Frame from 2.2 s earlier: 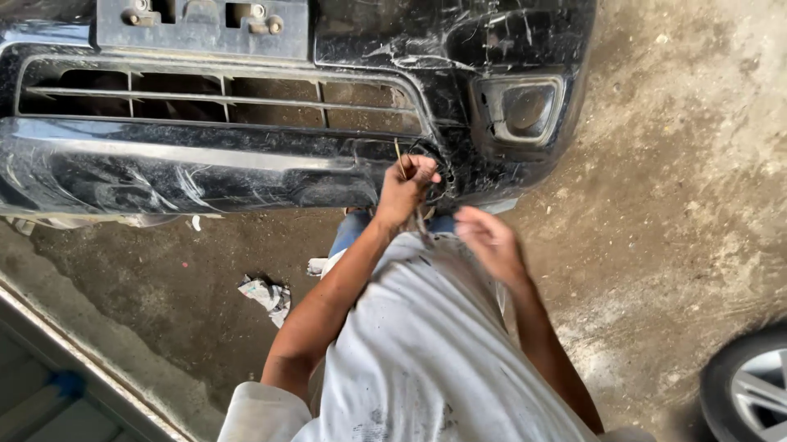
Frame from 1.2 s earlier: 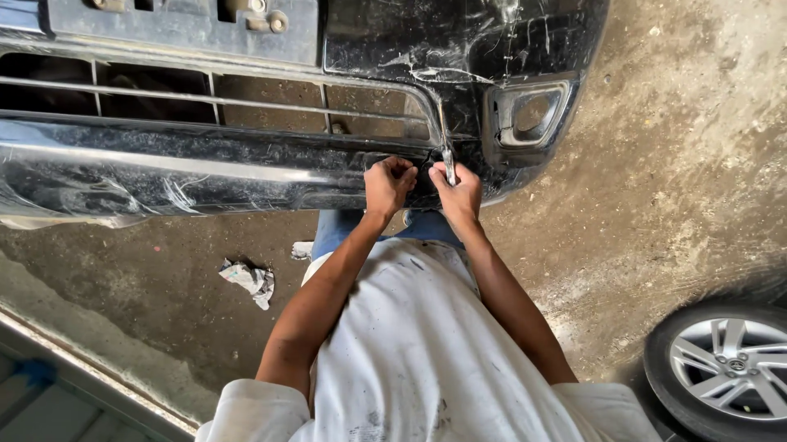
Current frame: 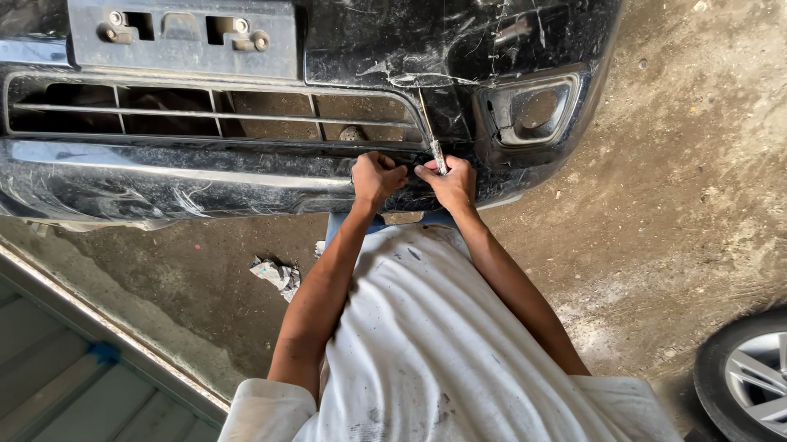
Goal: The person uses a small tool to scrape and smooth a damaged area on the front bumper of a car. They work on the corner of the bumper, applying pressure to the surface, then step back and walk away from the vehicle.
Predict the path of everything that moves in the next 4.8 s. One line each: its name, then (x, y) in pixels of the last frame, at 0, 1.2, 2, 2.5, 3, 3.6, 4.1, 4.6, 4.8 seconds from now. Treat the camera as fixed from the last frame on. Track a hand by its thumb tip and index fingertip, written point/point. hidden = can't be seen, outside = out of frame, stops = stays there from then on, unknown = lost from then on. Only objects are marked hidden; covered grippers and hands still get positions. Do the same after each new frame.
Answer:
thin metal tool with foil-wrapped handle: (434, 142) (495, 215) (524, 311) (530, 261) (492, 257) (474, 246) (504, 196) (482, 207) (483, 206)
left hand: (404, 165)/(392, 169) (434, 238)/(433, 212) (435, 285)/(444, 276) (428, 257)/(434, 242) (426, 255)/(431, 236) (432, 251)/(436, 239) (427, 243)/(439, 239) (425, 241)/(435, 244) (422, 238)/(432, 241)
right hand: (417, 167)/(427, 166) (448, 241)/(451, 216) (432, 307)/(451, 279) (446, 270)/(456, 245) (439, 250)/(444, 242) (436, 255)/(447, 247) (454, 248)/(457, 212) (449, 243)/(438, 227) (448, 239)/(438, 224)

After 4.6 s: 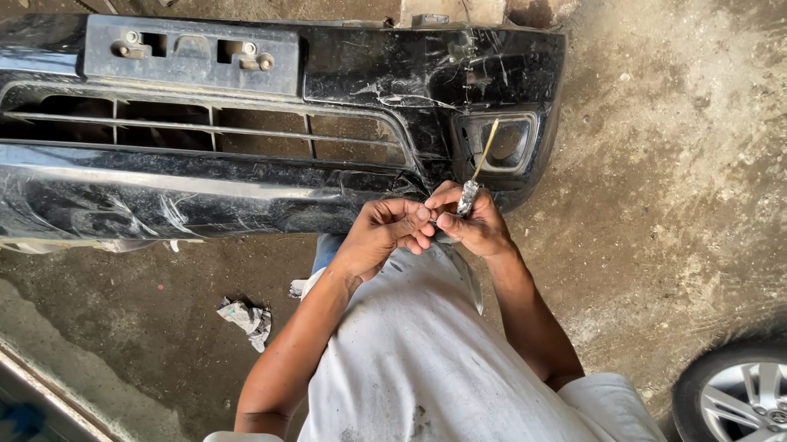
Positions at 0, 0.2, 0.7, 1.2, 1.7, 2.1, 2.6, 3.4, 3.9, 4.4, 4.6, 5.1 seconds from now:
thin metal tool with foil-wrapped handle: (472, 184) (473, 185) (441, 181) (438, 178) (418, 169) (425, 167) (421, 162) stops
left hand: (423, 214)/(431, 220) (420, 212)/(428, 218) (397, 204)/(401, 199) (397, 201)/(400, 198) (392, 187)/(393, 190) (392, 179)/(393, 185) stops
right hand: (443, 220)/(433, 206) (442, 217)/(433, 204) (412, 207)/(409, 198) (411, 205)/(407, 197) (400, 189)/(401, 191) (401, 184)/(405, 189) (401, 181)/(417, 187) (405, 181)/(424, 186) stops

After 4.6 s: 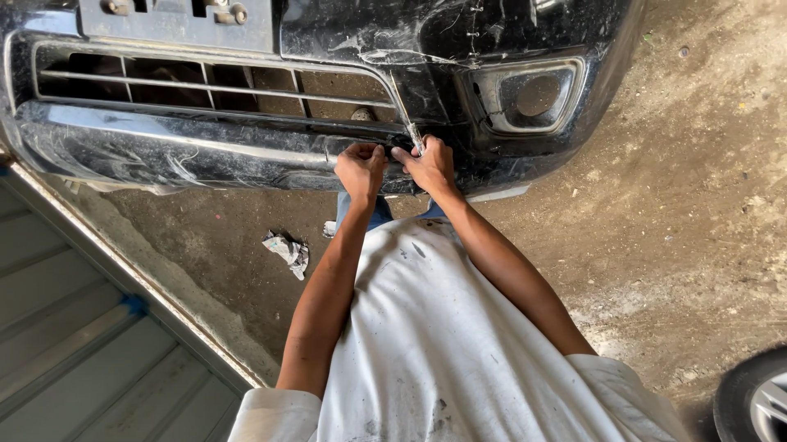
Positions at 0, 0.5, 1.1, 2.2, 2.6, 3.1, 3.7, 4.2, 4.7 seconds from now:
left hand: (379, 145)/(378, 149) (379, 145)/(377, 149) (383, 148)/(378, 146) (381, 155)/(381, 150) (379, 156)/(379, 149) (377, 165)/(381, 149) (377, 169)/(383, 149) stops

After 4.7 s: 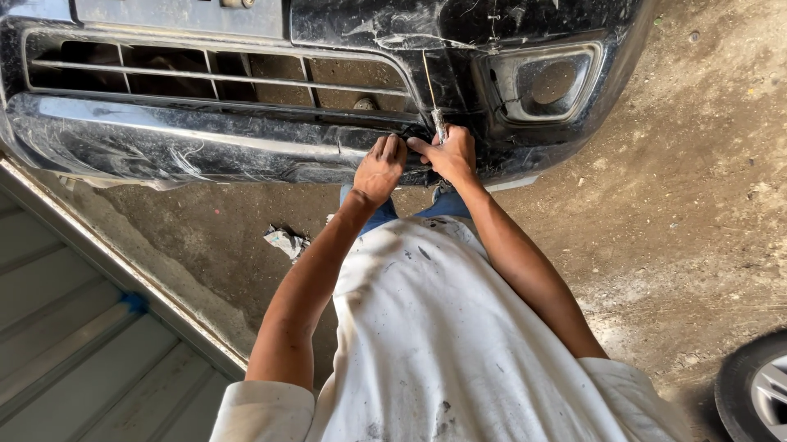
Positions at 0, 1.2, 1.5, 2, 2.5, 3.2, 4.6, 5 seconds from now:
left hand: (394, 163)/(398, 143) (385, 143)/(392, 135) (388, 157)/(400, 138) (389, 157)/(401, 138) (392, 160)/(401, 137) (395, 160)/(398, 141) (395, 162)/(397, 147) (372, 161)/(376, 153)

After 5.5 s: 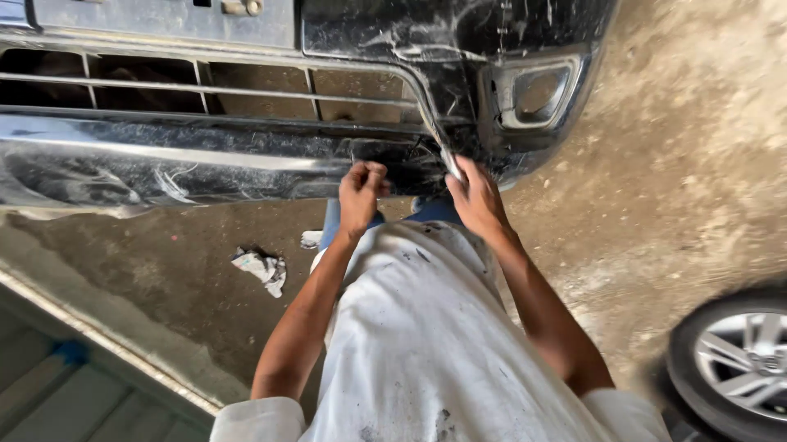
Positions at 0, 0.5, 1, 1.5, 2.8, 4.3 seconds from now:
thin metal tool with foil-wrapped handle: (445, 151) (441, 179) (437, 182) (439, 175) (446, 164) (437, 154)
left hand: (382, 168)/(385, 173) (401, 196)/(420, 158) (404, 189)/(419, 153) (398, 191)/(417, 152) (396, 178)/(395, 133) (407, 157)/(398, 128)
right hand: (450, 177)/(458, 161) (455, 202)/(454, 179) (444, 199)/(444, 176) (449, 193)/(444, 174) (454, 167)/(451, 164) (460, 156)/(448, 146)

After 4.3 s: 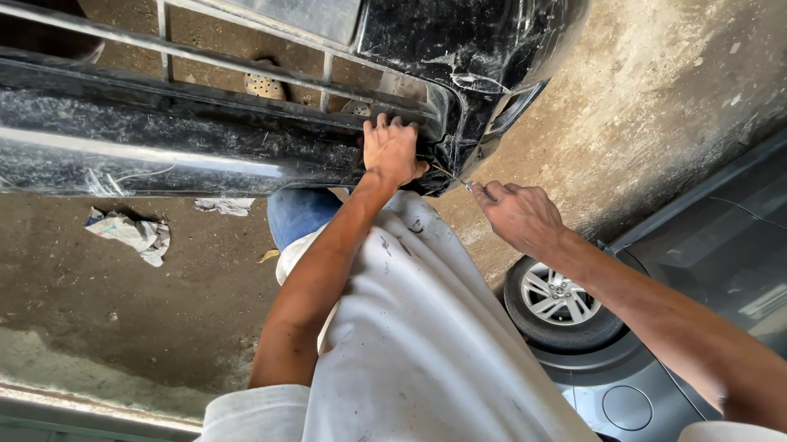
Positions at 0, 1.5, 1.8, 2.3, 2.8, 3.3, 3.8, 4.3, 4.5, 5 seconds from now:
thin metal tool with foil-wrapped handle: (466, 184) (464, 180) (462, 183) (460, 174) (459, 179) (457, 169) (455, 180) (456, 175) stops
right hand: (493, 194)/(477, 178) (474, 188)/(472, 185) (477, 198)/(469, 181) (471, 178)/(471, 179) (472, 187)/(470, 176) (468, 172)/(468, 173) (465, 190)/(467, 185) (466, 178)/(474, 179) (482, 185)/(470, 167) (477, 185)/(471, 175)

